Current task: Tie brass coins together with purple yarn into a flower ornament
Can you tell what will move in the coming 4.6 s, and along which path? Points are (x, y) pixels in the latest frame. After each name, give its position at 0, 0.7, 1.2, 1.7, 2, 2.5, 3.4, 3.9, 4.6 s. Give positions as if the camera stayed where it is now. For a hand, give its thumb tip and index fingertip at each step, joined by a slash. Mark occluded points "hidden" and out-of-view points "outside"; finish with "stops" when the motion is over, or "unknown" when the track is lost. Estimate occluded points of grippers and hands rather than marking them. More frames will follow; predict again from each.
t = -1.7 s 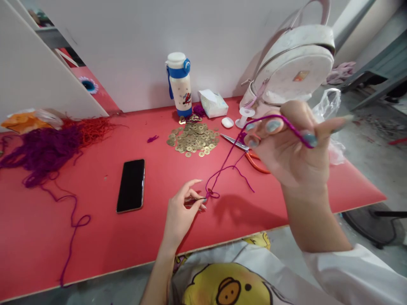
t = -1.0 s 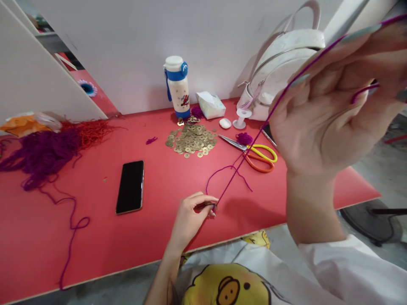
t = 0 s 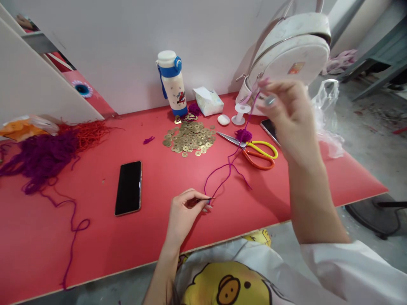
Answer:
strung cluster of brass coins: (197, 201) (189, 193) (183, 191) (174, 192) (180, 192) (181, 190) (182, 189) (191, 191) (195, 187)
purple yarn strand: (230, 163) (218, 172) (239, 185) (200, 189) (198, 186) (217, 181) (226, 180) (213, 188) (213, 187)
left hand: (209, 199)/(210, 202) (196, 190)/(198, 190) (189, 191)/(185, 191) (179, 192)/(178, 189) (187, 191)/(187, 189) (187, 189)/(186, 187) (187, 188)/(189, 187) (200, 190)/(199, 187) (198, 188)/(194, 184)
right hand: (270, 101)/(273, 94) (203, 198)/(204, 204) (350, 168)/(332, 180) unknown

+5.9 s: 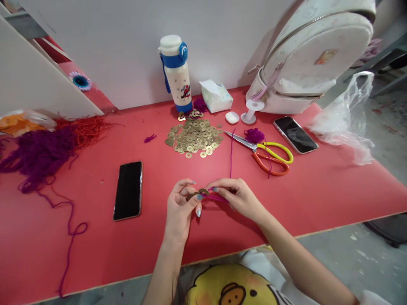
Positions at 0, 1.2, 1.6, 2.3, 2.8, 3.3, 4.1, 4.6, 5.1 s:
strung cluster of brass coins: (199, 194) (200, 195) (201, 195) (203, 194) (204, 194) (201, 193) (190, 200) (191, 205) (189, 201)
purple yarn strand: (216, 197) (216, 199) (216, 199) (216, 198) (212, 196) (210, 194) (229, 181) (221, 187) (216, 191)
left hand: (203, 193)/(192, 184) (201, 196)/(193, 184) (203, 197)/(196, 186) (205, 195)/(195, 187) (207, 194)/(198, 187) (205, 192)/(195, 188) (198, 199)/(191, 190) (198, 204)/(195, 194) (197, 198)/(195, 192)
right hand: (213, 188)/(203, 191) (215, 190)/(204, 193) (214, 190)/(203, 194) (212, 193)/(204, 193) (213, 192)/(204, 192) (213, 195)/(201, 193) (319, 137)/(312, 145) (249, 173)/(245, 149) (229, 185)/(235, 202)

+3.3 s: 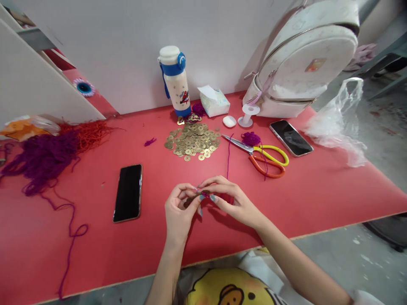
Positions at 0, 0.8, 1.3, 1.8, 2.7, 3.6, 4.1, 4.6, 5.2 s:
strung cluster of brass coins: (199, 195) (188, 202) (189, 207) (187, 203) (212, 213) (200, 197) (209, 198) (212, 199) (212, 198)
purple yarn strand: (207, 196) (226, 183) (219, 189) (214, 193) (217, 192) (217, 189) (223, 191) (224, 176) (225, 176)
left hand: (203, 194)/(193, 190) (196, 201)/(190, 192) (197, 206)/(193, 196) (195, 201)/(193, 194) (214, 198)/(223, 205) (202, 199)/(205, 192) (191, 203)/(196, 203) (207, 208)/(205, 196) (218, 204)/(210, 190)
right hand: (210, 197)/(198, 195) (310, 140)/(304, 148) (245, 175)/(241, 152) (226, 187)/(232, 203) (216, 182)/(234, 198) (226, 181)/(239, 195) (225, 189)/(220, 185) (223, 194)/(223, 195) (228, 191)/(223, 192)

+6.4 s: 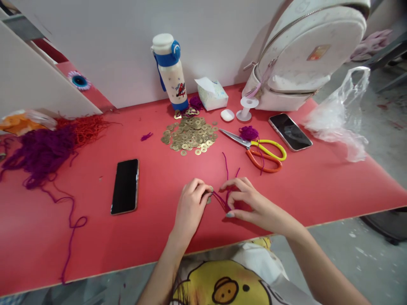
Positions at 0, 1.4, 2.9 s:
strung cluster of brass coins: (209, 197) (197, 190) (198, 190)
purple yarn strand: (222, 199) (219, 191) (226, 169)
left hand: (207, 192)/(211, 194) (206, 205)/(212, 207) (199, 197)/(201, 193)
right hand: (226, 210)/(233, 212) (238, 188)/(235, 193) (205, 190)/(201, 192)

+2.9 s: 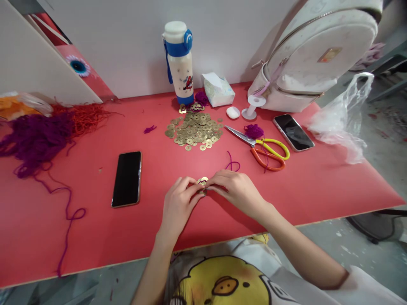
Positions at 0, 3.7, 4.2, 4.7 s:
right hand: (209, 185)/(205, 187) (198, 203)/(209, 192) (204, 191)/(206, 191) (210, 186)/(211, 187)

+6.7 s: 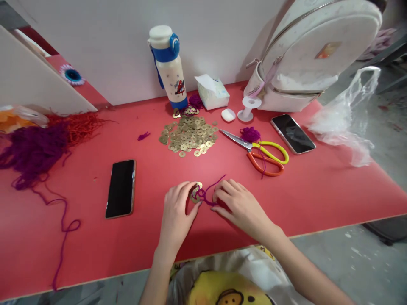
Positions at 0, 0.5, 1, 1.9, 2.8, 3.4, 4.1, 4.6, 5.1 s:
strung cluster of brass coins: (196, 192) (196, 200) (194, 200) (199, 207) (194, 201) (201, 201) (202, 210) stops
purple yarn strand: (209, 197) (221, 199) (209, 200) (220, 199) (215, 201) (212, 186) (211, 187) (214, 203) (212, 203)
left hand: (196, 199)/(198, 184) (195, 202)/(196, 191) (190, 203)/(195, 191) (203, 211)/(198, 195) (190, 206)/(197, 192) (196, 207)/(202, 197) (202, 215)/(206, 207) (209, 220)/(201, 206) (209, 219)/(200, 203)
right hand: (213, 206)/(216, 200) (242, 191)/(240, 191) (212, 210)/(215, 211) (230, 199)/(233, 201) (225, 207)/(227, 212) (211, 200)/(208, 200) (210, 201)/(205, 203) (215, 202)/(212, 204) (213, 204)/(211, 200)

